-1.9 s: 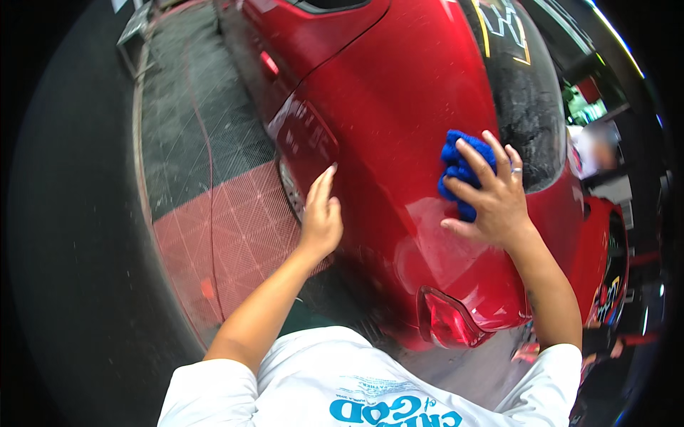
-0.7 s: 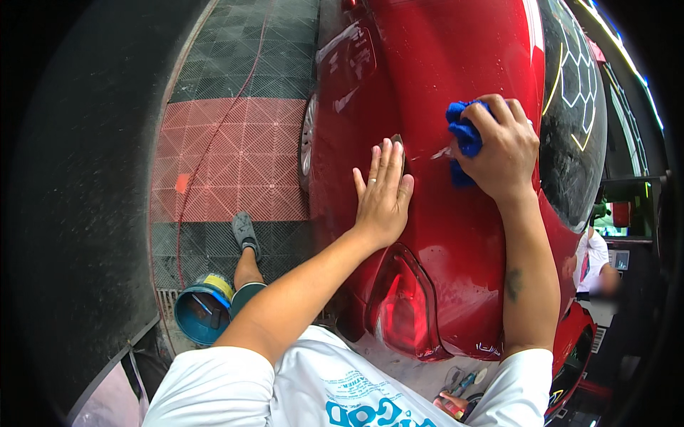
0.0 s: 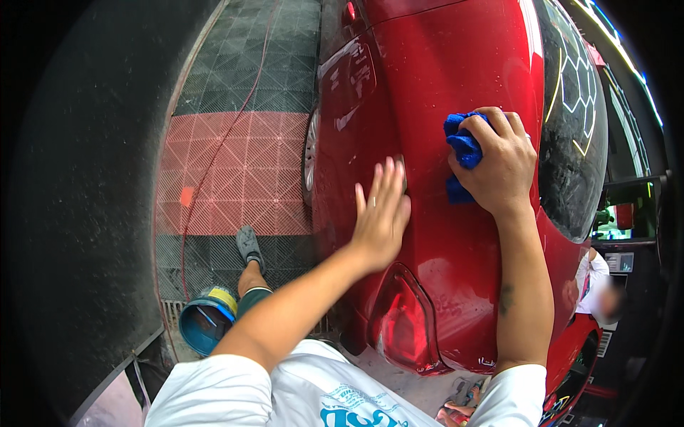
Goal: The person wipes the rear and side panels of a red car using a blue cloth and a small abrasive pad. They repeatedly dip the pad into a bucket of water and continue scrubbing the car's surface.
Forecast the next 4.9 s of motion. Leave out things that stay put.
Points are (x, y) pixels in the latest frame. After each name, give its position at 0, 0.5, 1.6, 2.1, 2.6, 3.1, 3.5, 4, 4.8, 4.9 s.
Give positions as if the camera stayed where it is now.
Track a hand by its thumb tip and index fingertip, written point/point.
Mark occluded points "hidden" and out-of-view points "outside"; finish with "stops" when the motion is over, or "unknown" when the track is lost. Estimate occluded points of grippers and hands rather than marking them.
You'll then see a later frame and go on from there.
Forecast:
blue microfiber cloth: (463, 149) (462, 145) (462, 146) (462, 152) (462, 147) (462, 146) (443, 168) (458, 153) (480, 131) (475, 121)
small gray-green abrasive pad: (399, 167) (384, 112) (395, 158) (398, 210) (402, 230) (398, 177) hidden hidden (370, 101) (381, 141)
left hand: (406, 202)/(397, 165) (394, 134)/(381, 108) (408, 194)/(396, 158) (409, 251)/(400, 208) (407, 269)/(402, 228) (404, 216)/(393, 176) (365, 105)/(366, 104) (355, 106)/(358, 107) (382, 118)/(368, 97) (395, 173)/(380, 139)
right hand: (460, 148)/(468, 128) (458, 147)/(466, 127) (457, 147)/(465, 127) (459, 151)/(468, 135) (459, 147)/(467, 128) (458, 150)/(467, 123) (456, 163)/(453, 139) (427, 216)/(420, 191) (471, 135)/(483, 111) (474, 125)/(480, 107)

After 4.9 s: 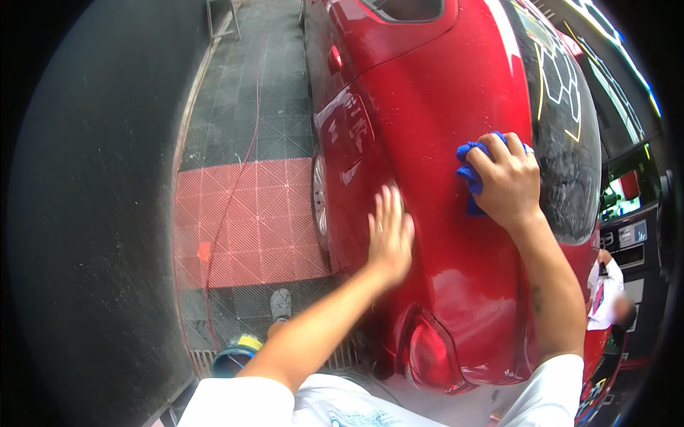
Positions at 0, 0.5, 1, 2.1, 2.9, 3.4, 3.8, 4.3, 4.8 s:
blue microfiber cloth: (472, 169) (447, 95) (445, 89) (443, 92) (444, 92) (450, 87) (450, 89) (446, 91) (449, 94)
small gray-green abrasive pad: (393, 193) (385, 181) (372, 126) (370, 130) (369, 129) (364, 99) (360, 93) (360, 89) (381, 130)
left hand: (409, 220)/(392, 191) (399, 209)/(385, 180) (384, 145)/(371, 126) (382, 152)/(369, 130) (379, 151)/(370, 129) (374, 108)/(359, 97) (373, 104)/(359, 94) (370, 101)/(359, 90) (391, 149)/(378, 128)
right hand: (472, 171)/(475, 156) (445, 100)/(442, 79) (443, 97)/(440, 77) (439, 103)/(441, 83) (438, 103)/(441, 83) (445, 98)/(449, 78) (445, 100)/(450, 80) (440, 103)/(446, 82) (449, 106)/(446, 86)

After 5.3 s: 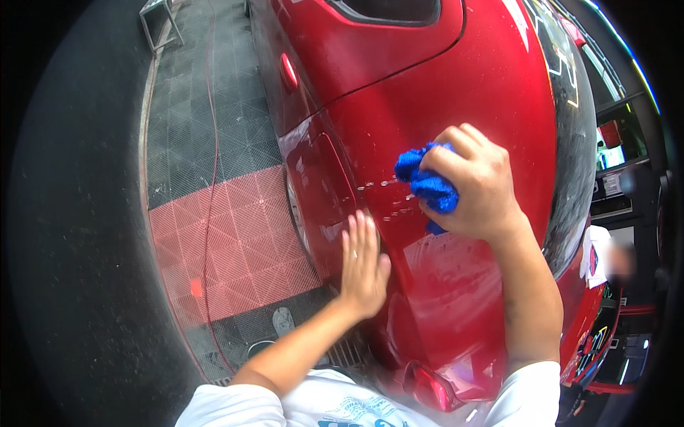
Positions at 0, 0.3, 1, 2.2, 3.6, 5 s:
blue microfiber cloth: (427, 180) (427, 181) (413, 173) (467, 278) (472, 268) (473, 271)
small gray-green abrasive pad: (366, 219) (370, 242) (385, 265) (376, 239) (355, 214) (375, 233)
left hand: (385, 256)/(367, 219) (391, 282)/(374, 244) (397, 292)/(385, 257) (394, 261)/(368, 227) (373, 235)/(346, 205) (391, 261)/(368, 226)
right hand: (429, 191)/(432, 169) (433, 190)/(431, 165) (418, 198)/(402, 161) (471, 277)/(477, 273) (473, 271)/(482, 261) (472, 276)/(485, 267)

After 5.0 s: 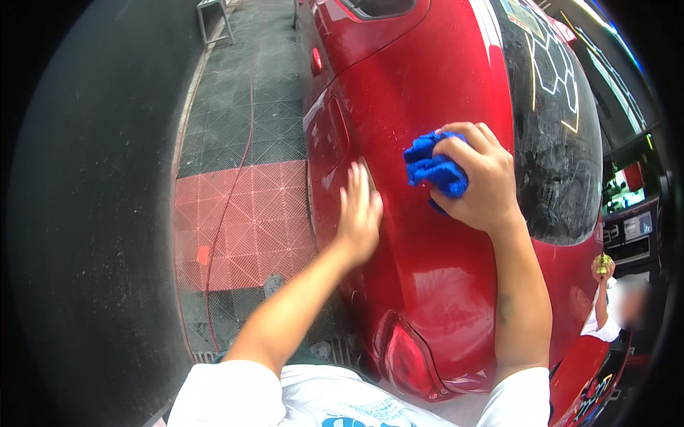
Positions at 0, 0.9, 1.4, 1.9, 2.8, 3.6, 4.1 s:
blue microfiber cloth: (436, 167) (492, 167) (493, 171) (488, 164) (332, 273) (260, 265) (322, 126)
small gray-green abrasive pad: (364, 171) (343, 105) (345, 103) (356, 146) hidden (267, 316) (174, 297)
left hand: (377, 197)/(361, 168) (357, 119)/(342, 103) (357, 119)/(346, 103) (368, 171)/(355, 145) (341, 229)/(361, 273) (282, 266)/(278, 303) (353, 96)/(345, 152)
right hand: (440, 181)/(443, 154) (482, 178)/(495, 164) (484, 182)/(494, 168) (472, 178)/(489, 161) (308, 271)/(354, 271) (267, 322)/(274, 321) (172, 297)/(169, 303)

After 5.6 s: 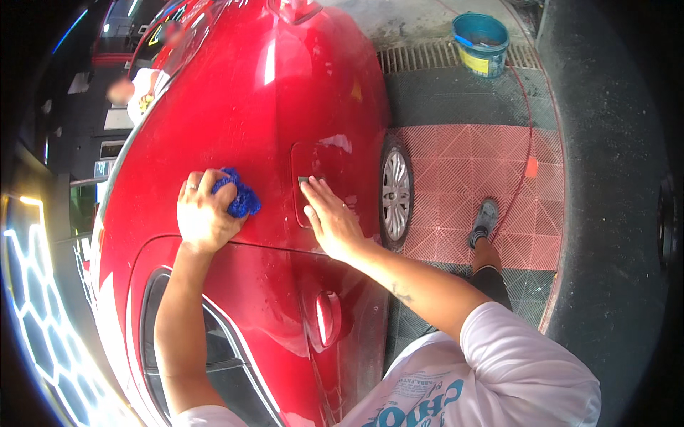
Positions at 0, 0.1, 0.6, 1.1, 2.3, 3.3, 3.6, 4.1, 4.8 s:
blue microfiber cloth: (236, 194) (236, 192) (231, 186) (235, 180) (236, 183) stops
small gray-green abrasive pad: (307, 185) (306, 205) (303, 217) (298, 163) (333, 148) (334, 158) (325, 150) (333, 159) (313, 222)
left hand: (236, 208)/(227, 200) (236, 206)/(227, 198) (235, 197)/(224, 187) (232, 192)/(222, 182) stops
right hand: (304, 214)/(304, 186) (303, 237)/(304, 206) (300, 239)/(301, 206) (295, 200)/(299, 167) (332, 173)/(332, 149) (333, 191)/(339, 160) (323, 182)/(330, 147) (337, 180)/(339, 154) (313, 259)/(314, 223)

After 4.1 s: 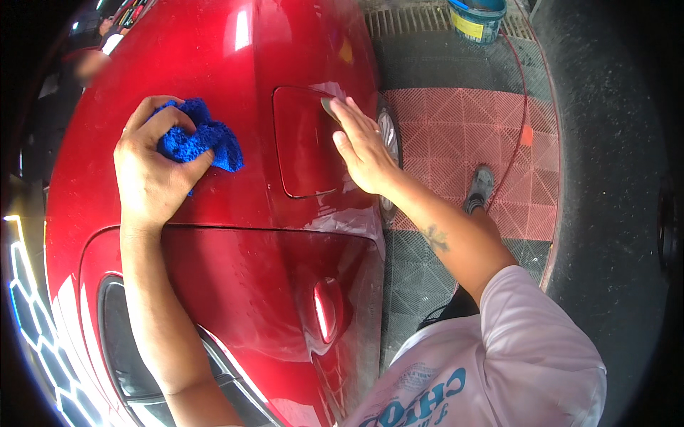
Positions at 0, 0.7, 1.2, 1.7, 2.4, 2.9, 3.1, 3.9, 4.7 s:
small gray-green abrasive pad: (329, 108) (305, 187) (299, 192) (310, 169) (287, 97) (292, 109) (289, 112) (285, 161) (287, 174)
left hand: (194, 147)/(184, 128) (195, 146)/(183, 129) (188, 153)/(179, 137) (196, 150)/(183, 136) (191, 143)/(177, 127) (190, 141)/(179, 126) (190, 144)/(178, 127) (184, 135)/(173, 117) (187, 139)/(175, 119)
right hand: (335, 134)/(335, 103) (306, 235)/(307, 188) (311, 235)/(306, 190) (304, 206)/(305, 163) (275, 129)/(268, 89) (281, 145)/(269, 110) (281, 148)/(269, 113) (286, 200)/(276, 159) (292, 209)/(277, 170)

